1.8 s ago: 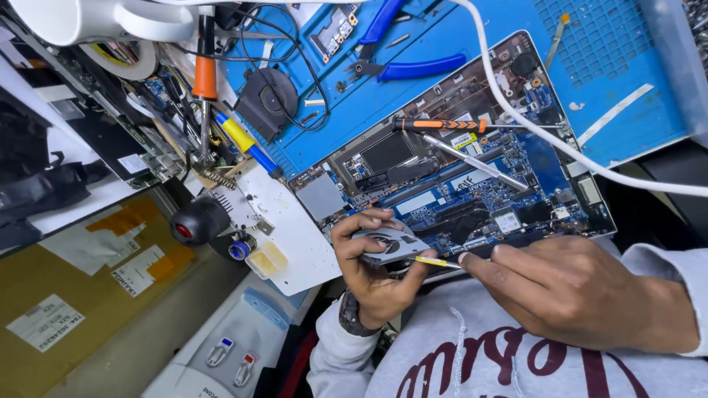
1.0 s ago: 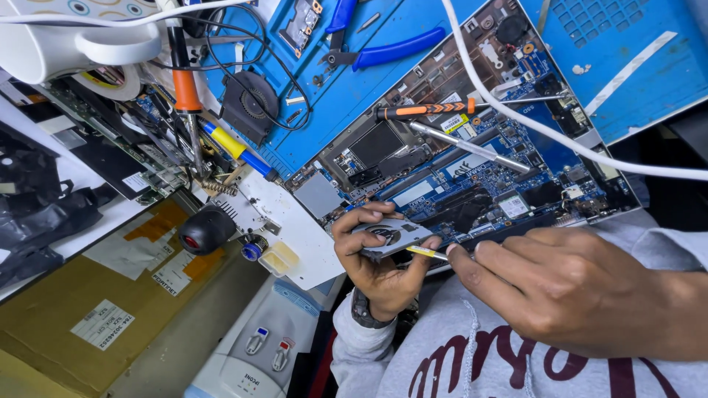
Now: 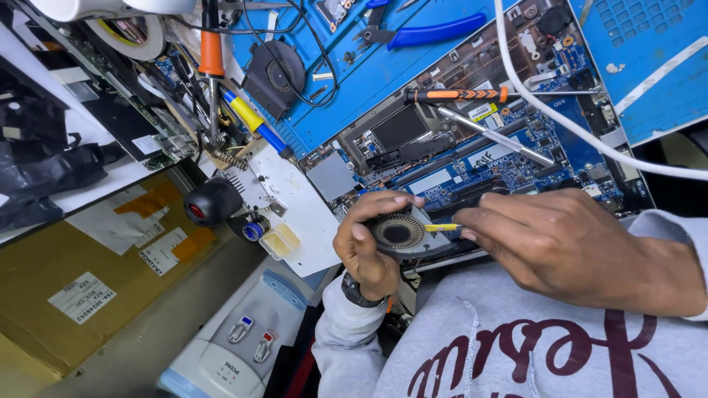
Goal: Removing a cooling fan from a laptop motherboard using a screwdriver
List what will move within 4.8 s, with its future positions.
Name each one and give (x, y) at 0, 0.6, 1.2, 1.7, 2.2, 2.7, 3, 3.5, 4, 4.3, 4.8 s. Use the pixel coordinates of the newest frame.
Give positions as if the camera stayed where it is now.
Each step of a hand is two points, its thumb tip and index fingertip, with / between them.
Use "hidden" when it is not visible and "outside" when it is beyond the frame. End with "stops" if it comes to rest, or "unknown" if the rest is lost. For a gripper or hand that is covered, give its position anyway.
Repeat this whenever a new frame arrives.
silver laptop cooling fan: (400, 234) (405, 247) (406, 254) (401, 246) (394, 242) (400, 244) (397, 245) (395, 246) (396, 256) (393, 260) (360, 231)
yellow-handled blade tool: (451, 227) (457, 236) (461, 243) (457, 235) (455, 234) (456, 228) (454, 230) (456, 229) (457, 246) (458, 253) (457, 234)
silver fan cover plate with round hole: (414, 212) (390, 202) (390, 202) (390, 202) (390, 202) (390, 202) (390, 202) (390, 202) (390, 202) (390, 202) hidden
left hand: (357, 228)/(402, 206) (355, 240)/(416, 221) (358, 249)/(422, 228) (342, 234)/(416, 225) (342, 214)/(397, 226) (348, 214)/(406, 228) (347, 215)/(403, 229) (348, 214)/(411, 233) (356, 220)/(418, 248) (359, 230)/(422, 260) (310, 213)/(355, 215)
right hand: (472, 239)/(460, 218) (483, 233)/(485, 241) (485, 238)/(497, 250) (474, 243)/(484, 239) (471, 243)/(479, 239) (473, 237)/(472, 231) (470, 239)/(471, 230) (474, 235)/(485, 236) (466, 245)/(486, 266) (465, 250)/(487, 274) (470, 241)/(475, 252)

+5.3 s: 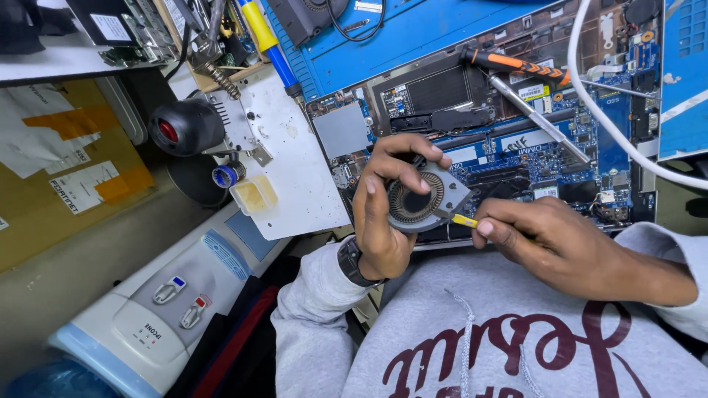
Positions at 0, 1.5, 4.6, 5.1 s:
silver laptop cooling fan: (419, 201) (421, 201) (326, 220) (331, 220)
yellow-handled blade tool: (468, 222) (481, 201) (388, 220) (410, 205)
left hand: (370, 179)/(421, 190) (380, 159)/(436, 161) (297, 191)/(344, 188) (297, 192)/(347, 188)
right hand: (482, 227)/(482, 251) (516, 206)/(483, 189) (642, 185)/(593, 100) (411, 211)/(399, 196)

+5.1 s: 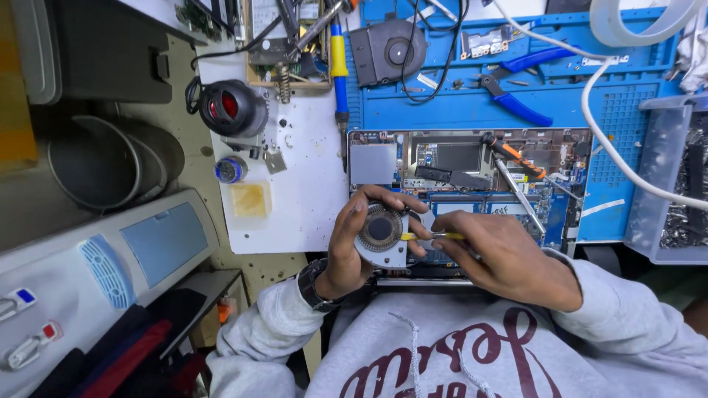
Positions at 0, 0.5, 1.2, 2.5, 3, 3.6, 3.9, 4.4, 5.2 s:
silver laptop cooling fan: (381, 233) (373, 223) (380, 215) (400, 213) (391, 221) (365, 234) (367, 237) (372, 258) (368, 240)
yellow-handled blade tool: (440, 235) (422, 235) (451, 230) (457, 223) (434, 224) (403, 233) (404, 236) stops
left hand: (358, 202)/(398, 209) (341, 187)/(380, 196) (338, 194)/(403, 201) (361, 191)/(425, 199) (370, 212)/(404, 186) (331, 199)/(380, 213) (331, 205)/(380, 219) (342, 229)/(400, 251) (329, 208)/(391, 217)
right hand: (439, 240)/(432, 226) (439, 241)/(433, 233) (481, 228)/(461, 217) (494, 227)/(469, 216) (449, 229)/(452, 221) (420, 238)/(406, 238) (430, 246)/(407, 227) (414, 247)/(416, 273) (417, 235)/(405, 249)

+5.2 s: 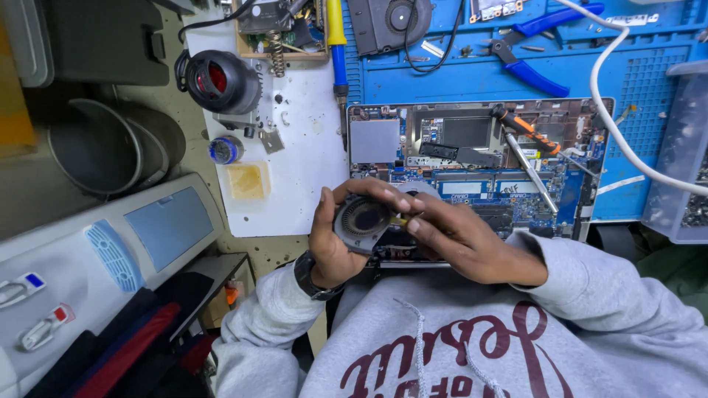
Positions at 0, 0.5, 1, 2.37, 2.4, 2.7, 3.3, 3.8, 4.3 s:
silver laptop cooling fan: (364, 221) (367, 225) (369, 235) (376, 209) (376, 208) (382, 208) (389, 209) (401, 210) (405, 209)
yellow-handled blade tool: (403, 220) (405, 222) (408, 231) (430, 226) (432, 226) (436, 224) (445, 219) (450, 213) (454, 214)
left hand: (324, 188)/(388, 198) (323, 193)/(391, 201) (334, 199)/(407, 216) (320, 174)/(380, 191) (321, 171)/(380, 191) (330, 172)/(386, 191) (351, 168)/(394, 190) (368, 168)/(405, 191) (369, 167)/(407, 191)
right hand: (416, 216)/(404, 231) (422, 223)/(412, 218) (421, 222)/(414, 242) (455, 231)/(446, 217) (456, 233)/(447, 219) (456, 233)/(450, 211) (467, 216)/(462, 208) (477, 210)/(467, 205) (485, 213)/(468, 211)

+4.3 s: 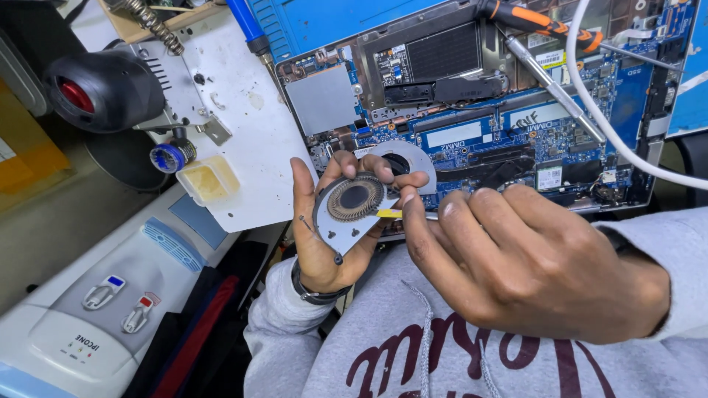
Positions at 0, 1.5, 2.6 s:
silver laptop cooling fan: (353, 205) (352, 202) (317, 236)
yellow-handled blade tool: (397, 214) (388, 211) (378, 213)
left hand: (296, 163)/(350, 182) (295, 173)/(346, 177) (283, 243)/(296, 212)
right hand: (437, 208)/(420, 204) (415, 220)/(409, 197) (440, 217)/(399, 210)

